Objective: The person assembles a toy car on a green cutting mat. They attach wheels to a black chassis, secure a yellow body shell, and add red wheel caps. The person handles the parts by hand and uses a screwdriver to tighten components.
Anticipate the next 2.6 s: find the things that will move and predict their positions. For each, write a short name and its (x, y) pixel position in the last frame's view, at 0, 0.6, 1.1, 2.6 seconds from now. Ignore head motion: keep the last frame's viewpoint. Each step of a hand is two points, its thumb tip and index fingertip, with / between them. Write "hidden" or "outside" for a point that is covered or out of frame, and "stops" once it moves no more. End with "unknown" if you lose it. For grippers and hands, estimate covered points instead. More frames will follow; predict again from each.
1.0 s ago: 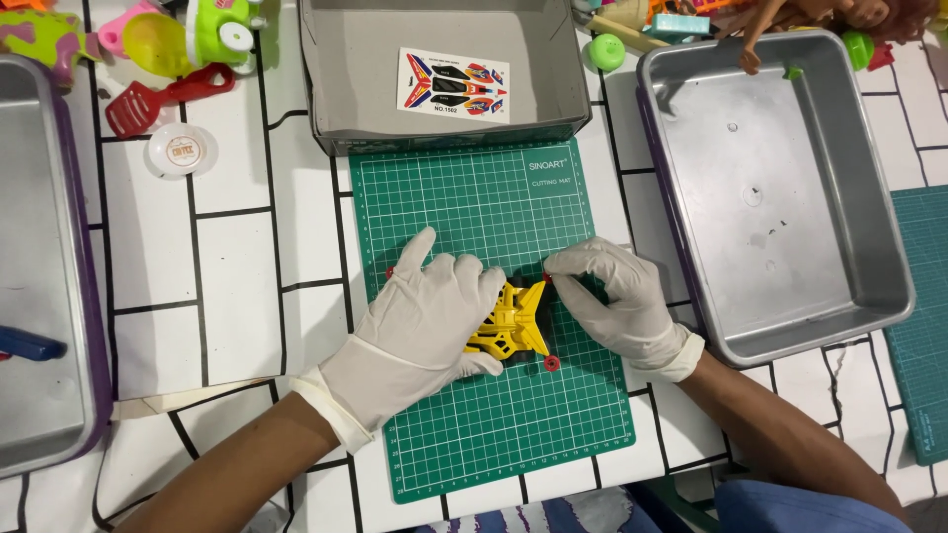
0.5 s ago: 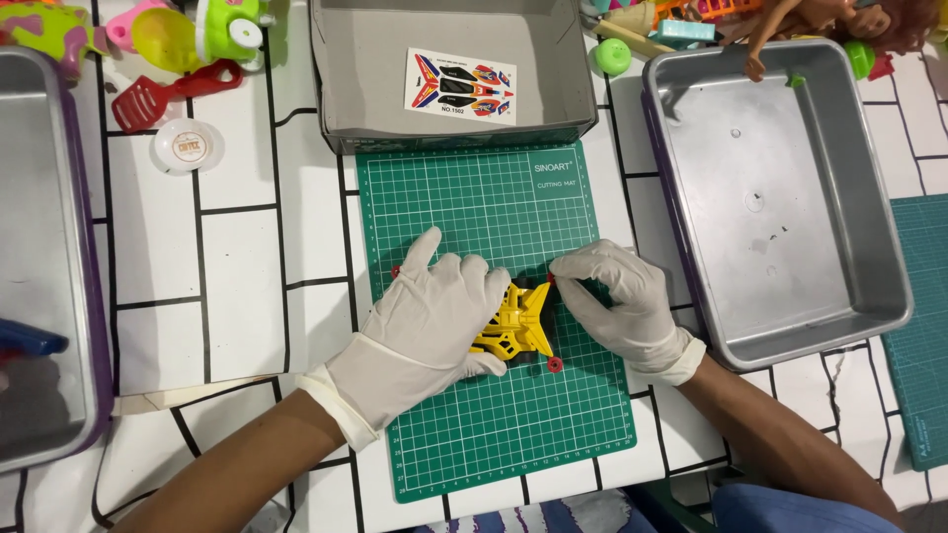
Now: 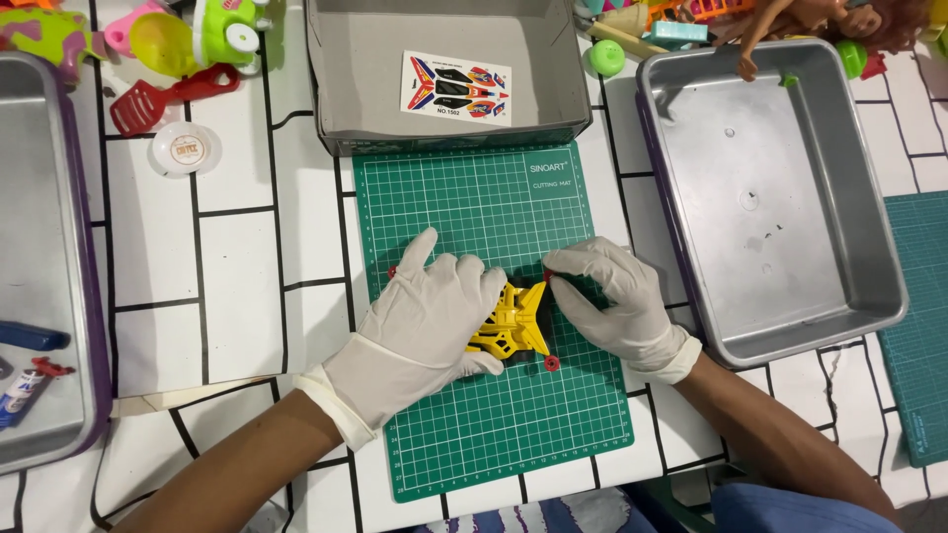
right hand: (561, 271)/(551, 265) (556, 270)/(545, 265) (555, 272)/(546, 260) (781, 247)/(787, 226)

